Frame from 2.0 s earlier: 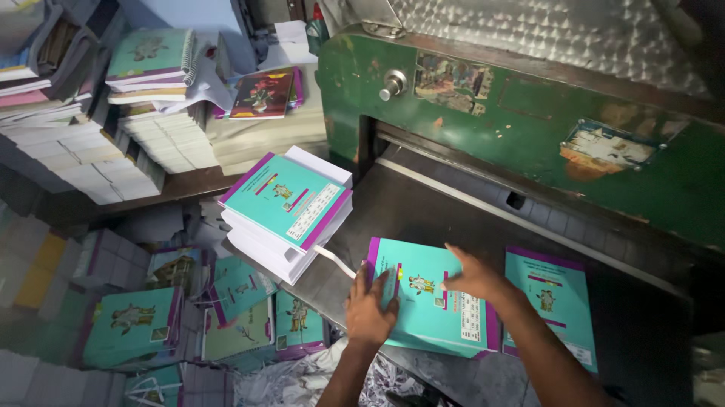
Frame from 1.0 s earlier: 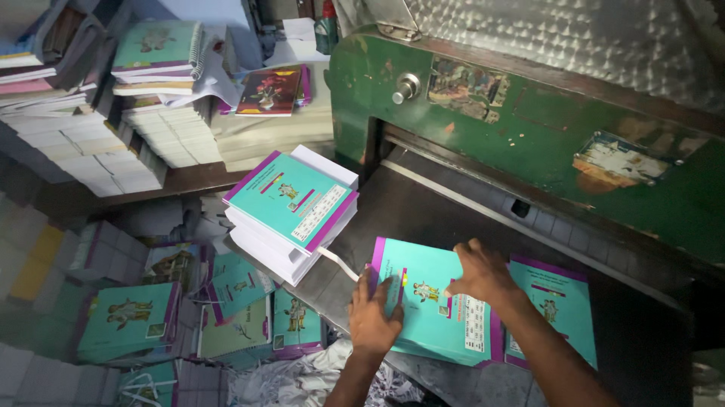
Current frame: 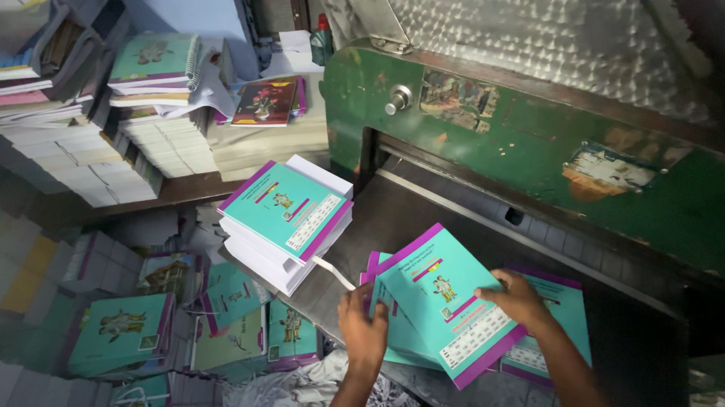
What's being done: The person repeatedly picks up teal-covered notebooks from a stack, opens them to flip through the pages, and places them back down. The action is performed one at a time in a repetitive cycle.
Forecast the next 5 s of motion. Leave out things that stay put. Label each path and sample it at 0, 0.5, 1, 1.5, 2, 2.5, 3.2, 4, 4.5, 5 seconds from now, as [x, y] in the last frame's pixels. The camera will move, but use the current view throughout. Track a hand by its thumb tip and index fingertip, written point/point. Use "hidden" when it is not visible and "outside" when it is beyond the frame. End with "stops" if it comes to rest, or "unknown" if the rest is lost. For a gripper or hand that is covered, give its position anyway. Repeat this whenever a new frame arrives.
teal notebook with purple trim: [449, 303] [448, 310] [443, 291] [440, 276] [440, 280] [438, 282] [439, 282] [475, 265] [487, 260] [435, 262]
left hand: [380, 305]/[370, 286] [401, 312]/[383, 296] [399, 302]/[392, 287] [399, 290]/[403, 276] [399, 295]/[403, 281] [398, 296]/[404, 281] [397, 295]/[403, 282] [395, 293]/[395, 279] [396, 293]/[397, 280] [390, 283]/[401, 285]
right hand: [475, 293]/[491, 274] [479, 312]/[480, 302] [479, 300]/[478, 284] [472, 294]/[471, 279] [471, 298]/[471, 286] [471, 299]/[470, 286] [473, 297]/[470, 283] [503, 275]/[507, 251] [498, 271]/[498, 241] [415, 287]/[426, 253]

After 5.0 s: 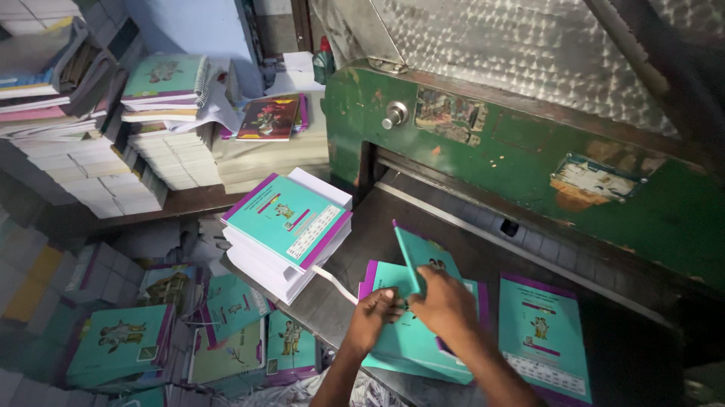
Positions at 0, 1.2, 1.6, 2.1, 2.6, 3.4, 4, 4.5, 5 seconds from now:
teal notebook with purple trim: [431, 271] [431, 303] [428, 298] stops
left hand: [388, 293]/[398, 295] [397, 303]/[396, 289] stops
right hand: [411, 295]/[421, 262] [457, 316]/[472, 304] [464, 307]/[464, 304] [461, 315]/[461, 307] [462, 313]/[461, 304] [460, 315]/[460, 306] [460, 312]/[461, 300] [463, 316]/[461, 303] [461, 317]/[459, 305]

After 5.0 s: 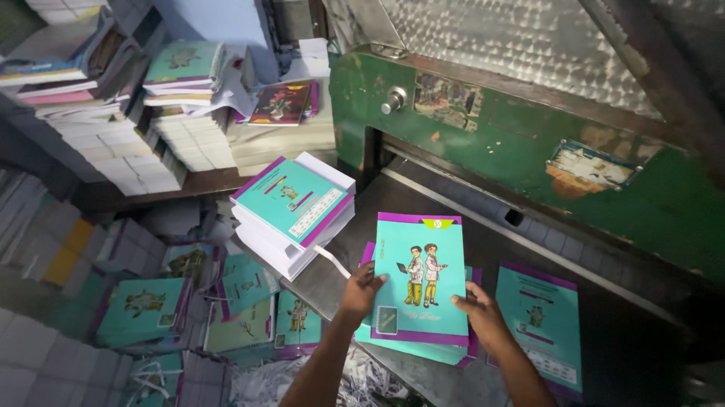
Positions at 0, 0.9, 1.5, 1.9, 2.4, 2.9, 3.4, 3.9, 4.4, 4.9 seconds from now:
teal notebook with purple trim: [420, 277] [420, 276] [421, 273] [438, 241] [441, 253] [445, 271] [445, 276] [445, 279] [446, 280] [441, 272]
left hand: [385, 278]/[387, 265] [385, 276]/[385, 263] [386, 275]/[387, 263] [392, 252]/[394, 243] [391, 261]/[394, 254] [395, 275]/[397, 265] [395, 277]/[399, 270] [396, 278]/[399, 273] [396, 278]/[399, 273] [394, 276]/[396, 266]
right hand: [453, 298]/[452, 287] [454, 295]/[457, 284] [456, 297]/[458, 287] [467, 271]/[470, 260] [464, 279]/[469, 262] [465, 289]/[471, 278] [465, 290]/[471, 275] [466, 294]/[470, 286] [465, 294]/[468, 291] [463, 289]/[464, 278]

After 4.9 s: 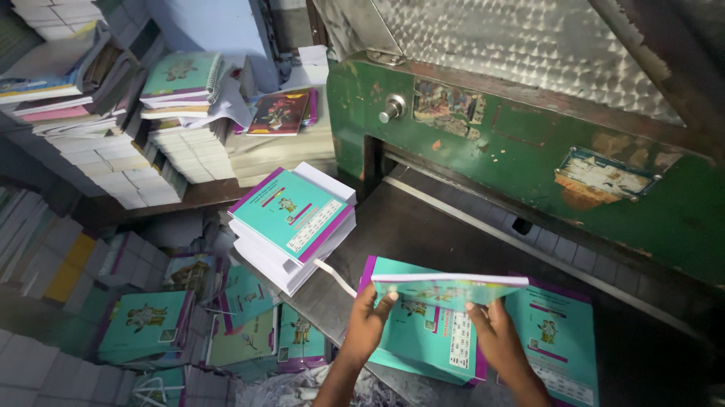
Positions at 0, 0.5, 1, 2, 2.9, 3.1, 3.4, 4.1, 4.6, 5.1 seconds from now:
teal notebook with purple trim: [445, 288] [424, 267] [432, 281] stops
left hand: [395, 294]/[397, 283] [374, 283]/[366, 267] [369, 292]/[367, 284] [365, 289]/[367, 279] [366, 285]/[370, 277] [366, 285]/[369, 278] [365, 286]/[369, 278] [365, 286]/[369, 278] [365, 284]/[367, 275] [373, 277]/[339, 239]
right hand: [469, 306]/[470, 293] [487, 272]/[492, 256] [473, 282]/[461, 263] [486, 300]/[504, 302] [478, 306]/[479, 304] stops

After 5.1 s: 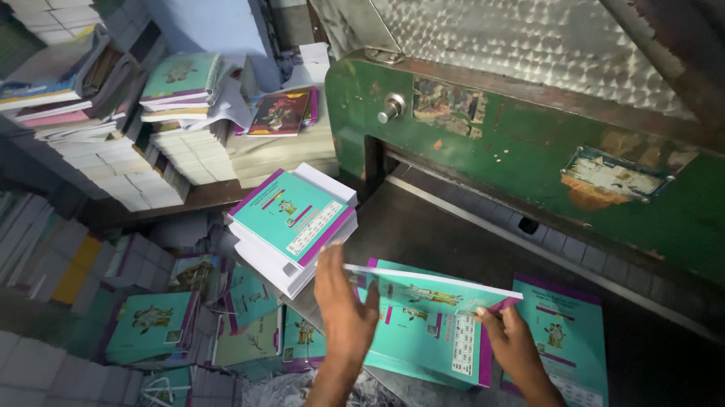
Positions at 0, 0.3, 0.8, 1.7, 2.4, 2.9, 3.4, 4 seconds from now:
teal notebook with purple trim: [431, 289] [442, 295] [446, 295] [448, 265] [436, 272] [431, 277] stops
left hand: [372, 285]/[336, 246] [436, 302]/[445, 266] [432, 305]/[445, 278] [409, 265]/[407, 254] [386, 277]/[389, 273] [385, 283]/[388, 279] stops
right hand: [480, 313]/[481, 311] [482, 313]/[483, 309] [483, 317]/[484, 314] [478, 309]/[491, 282] [461, 299]/[459, 286] [460, 303]/[460, 291] stops

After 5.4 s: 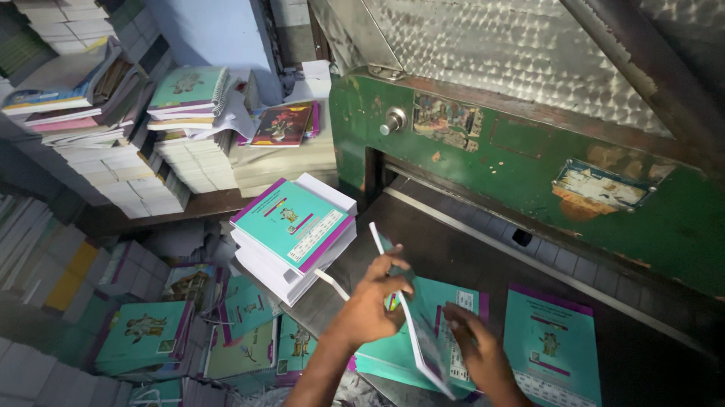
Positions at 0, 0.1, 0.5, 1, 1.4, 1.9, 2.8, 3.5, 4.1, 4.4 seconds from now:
teal notebook with purple trim: [413, 314] [416, 313] [423, 312] [431, 307] [433, 313] [435, 312] [424, 326] stops
left hand: [397, 311]/[409, 301] [405, 318]/[416, 307] [422, 324]/[433, 312] [427, 317]/[395, 270] [416, 295]/[420, 291] [392, 306]/[398, 306] [340, 318]/[343, 310] stops
right hand: [455, 328]/[449, 309] [454, 319]/[446, 304] [432, 329]/[431, 310] [436, 320]/[431, 314] [444, 314]/[437, 318] [483, 306]/[479, 312] [520, 346]/[514, 352] [512, 349]/[505, 364] [516, 350]/[512, 358] [523, 344]/[515, 348]

